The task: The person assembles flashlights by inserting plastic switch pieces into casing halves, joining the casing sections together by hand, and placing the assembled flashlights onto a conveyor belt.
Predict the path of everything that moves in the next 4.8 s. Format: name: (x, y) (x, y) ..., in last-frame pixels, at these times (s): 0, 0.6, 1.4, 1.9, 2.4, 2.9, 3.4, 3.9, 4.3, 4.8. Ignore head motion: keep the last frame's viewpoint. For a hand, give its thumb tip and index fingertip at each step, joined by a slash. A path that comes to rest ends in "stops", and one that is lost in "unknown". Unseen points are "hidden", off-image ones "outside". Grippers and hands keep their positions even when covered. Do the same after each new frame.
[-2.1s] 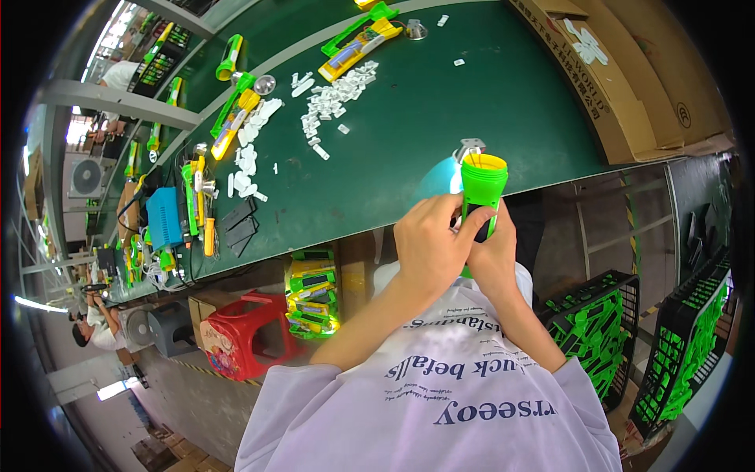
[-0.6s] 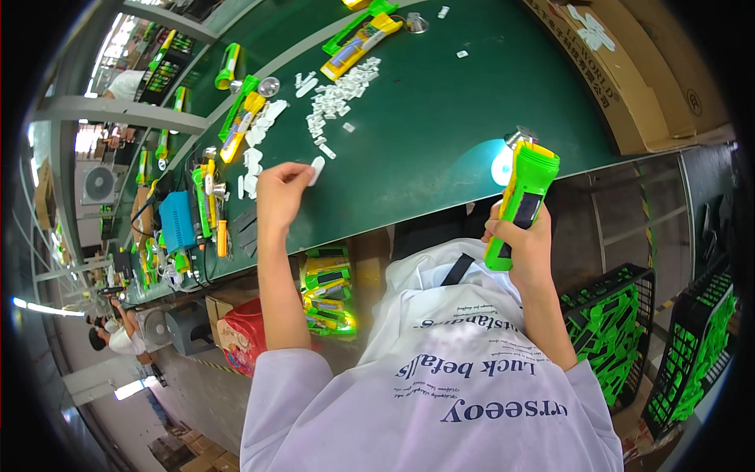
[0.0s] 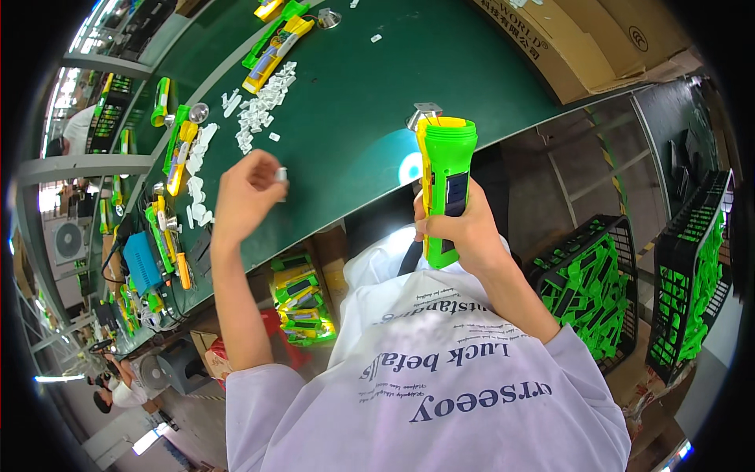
green and yellow flashlight: (446, 189) (446, 194) (442, 197) (436, 203) (416, 194) (417, 186) (412, 197) (432, 221) (467, 195) (461, 197)
white oval plastic cover: (281, 175) (415, 208) (423, 196) (419, 204) hidden hidden hidden (451, 216) (465, 206) (484, 191)
left hand: (282, 188)/(278, 173) (411, 216)/(404, 184) (423, 200)/(418, 177) (429, 193)/(425, 187) (435, 181)/(413, 169) (435, 184)/(407, 162) (430, 191)/(403, 159) (375, 130)/(387, 146) (281, 138)/(275, 130) (414, 184)/(433, 179)
right hand: (423, 226)/(424, 190) (423, 232)/(421, 187) (422, 232)/(421, 188) (417, 240)/(413, 213) (402, 235)/(419, 208) (401, 226)/(426, 199) (399, 236)/(420, 204) (426, 264)/(413, 246) (473, 226)/(445, 214) (468, 234)/(442, 220)

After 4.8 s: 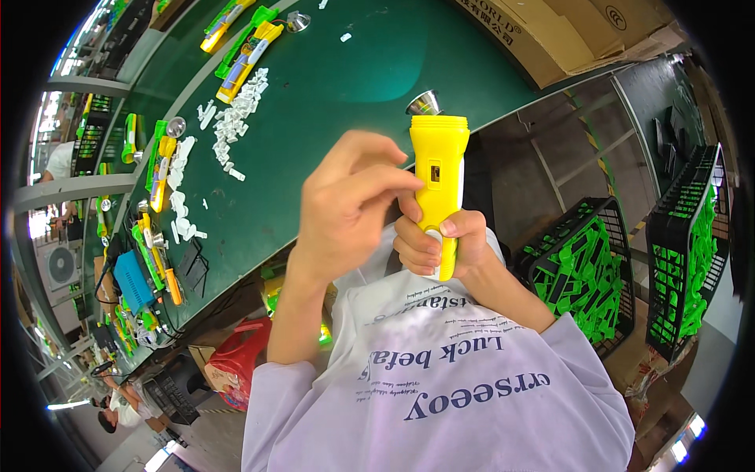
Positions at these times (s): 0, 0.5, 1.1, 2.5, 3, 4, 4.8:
green and yellow flashlight: (439, 191) (440, 196) (423, 213) (420, 217) (415, 213) (399, 220) (357, 214)
white oval plastic cover: (461, 183) (460, 190) (443, 205) (437, 207) (431, 203) (420, 214) (368, 191)
small white switch piece: hidden (433, 187) (411, 197) (406, 200) (400, 193) (386, 211) hidden
left hand: (389, 182)/(407, 175) (422, 186)/(418, 145) (420, 200)/(410, 136) (411, 192)/(393, 137) (404, 192)/(388, 135) (391, 210)/(368, 145) (339, 239)/(296, 170)
right hand: (448, 228)/(421, 216) (444, 239)/(417, 224) (415, 257)/(404, 245) (408, 249)/(404, 245) (400, 249)/(401, 245) (395, 264)/(388, 254) (405, 206)/(401, 185)

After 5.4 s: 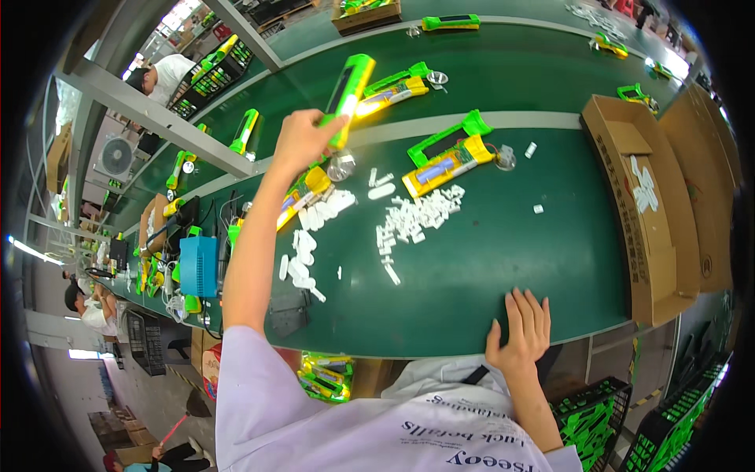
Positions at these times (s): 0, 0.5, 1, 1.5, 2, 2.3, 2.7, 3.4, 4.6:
green and yellow flashlight: (347, 100) (298, 103) stops
green and yellow flashlight: (390, 91) (390, 91) (381, 97) (392, 85) (517, 298) (518, 336) (521, 345) (524, 360) (517, 357)
left hand: (342, 121)/(324, 136) (347, 77)/(332, 67) (378, 88)/(373, 83) (396, 100)/(380, 89) (511, 303)/(490, 273) (495, 300)/(497, 302) (495, 341)/(495, 316) (509, 380)/(509, 342) (513, 369)/(504, 356)
right hand: (497, 326)/(514, 297) (503, 336)/(512, 311) (504, 336)/(511, 311) (503, 331)/(509, 307) (513, 314)/(520, 270) (522, 332)/(510, 306) (530, 343)/(517, 317) (522, 365)/(529, 322) (492, 365)/(512, 342)

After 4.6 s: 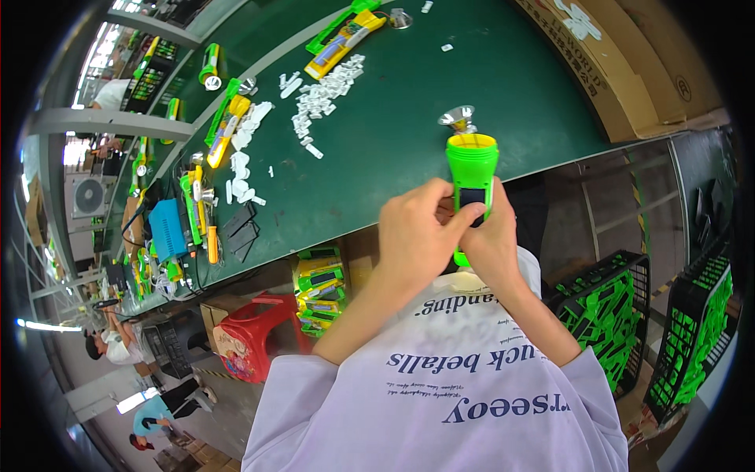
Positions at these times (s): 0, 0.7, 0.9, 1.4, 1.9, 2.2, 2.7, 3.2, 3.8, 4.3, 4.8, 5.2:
green and yellow flashlight: (472, 195) (511, 191) (509, 195) (508, 194) (508, 198) (505, 198) (510, 200) (507, 201) (508, 209) (503, 207) (505, 207) (495, 197)
white oval plastic cover: hidden hidden hidden hidden hidden (243, 164) (254, 163) (248, 163) (431, 196) (486, 207) (491, 200) (481, 212)
left hand: (473, 212)/(457, 200) (235, 164)/(230, 168) (246, 165)/(237, 167) (235, 169)/(225, 170) (236, 171)/(230, 156) (245, 168)/(238, 159) (254, 170)/(248, 156) (252, 174)/(246, 158) (423, 205)/(419, 169) (480, 219)/(485, 193) (495, 213)/(488, 197) (505, 203)/(485, 185)
right hand: (447, 214)/(464, 183) (485, 216)/(497, 185) (482, 222)/(494, 188) (482, 225)/(492, 189) (484, 229)/(489, 189) (481, 234)/(487, 193) (478, 234)/(489, 194) (479, 236)/(488, 197) (478, 245)/(483, 201) (474, 237)/(484, 190) (474, 243)/(476, 193) (460, 233)/(477, 201)

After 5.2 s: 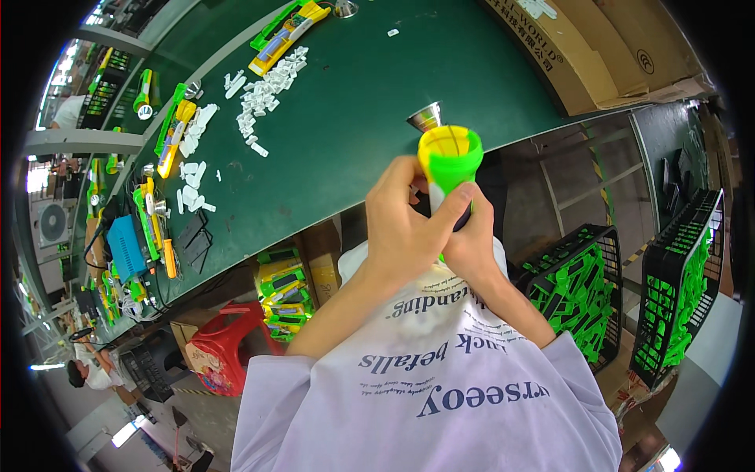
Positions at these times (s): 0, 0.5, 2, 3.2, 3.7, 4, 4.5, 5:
green and yellow flashlight: (449, 179) (442, 180) (459, 202) (431, 212) (427, 219) (426, 222) (427, 223) (417, 209)
white oval plastic cover: (435, 196) hidden (502, 200) (473, 204) (474, 211) (476, 212) (469, 211) (428, 229)
small white switch piece: hidden hidden (477, 198) (443, 189) (441, 195) (444, 201) (438, 194) hidden
left hand: (461, 184)/(437, 167) (462, 163)/(426, 140) (465, 197)/(466, 189) (454, 184)/(463, 175) (443, 195)/(460, 182) (444, 195)/(464, 181) (437, 195)/(458, 183) (338, 239)/(284, 132)
right hand: (415, 221)/(431, 185) (415, 217)/(433, 188) (486, 232)/(450, 220) (448, 232)/(428, 225) (444, 246)/(420, 229) (451, 246)/(423, 232) (447, 246)/(423, 241) (433, 243)/(440, 194)

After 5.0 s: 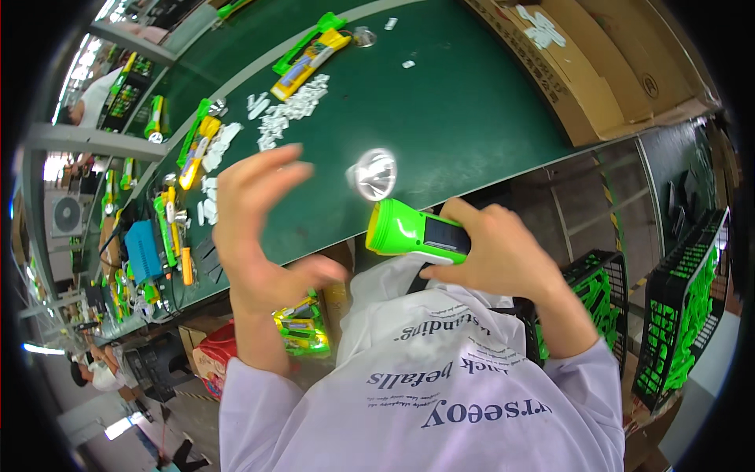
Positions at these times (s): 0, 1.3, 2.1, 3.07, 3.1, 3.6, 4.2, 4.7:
green and yellow flashlight: (427, 235) (209, 62) stops
green and yellow flashlight: outside outside outside (414, 196) (415, 198) (416, 195) (421, 191) (433, 206)
left hand: (352, 267)/(305, 167) (214, 24)/(205, 24) outside (401, 237)/(386, 181) (403, 239)/(390, 183) (412, 237)/(391, 179) (409, 224)/(396, 179) (417, 217)/(406, 203)
right hand: (439, 270)/(447, 225) (423, 200)/(431, 167) (416, 199)/(418, 163) (434, 195)/(415, 171) (434, 197)/(416, 171) (429, 202)/(421, 170) (423, 212)/(412, 180) (406, 229)/(423, 203)

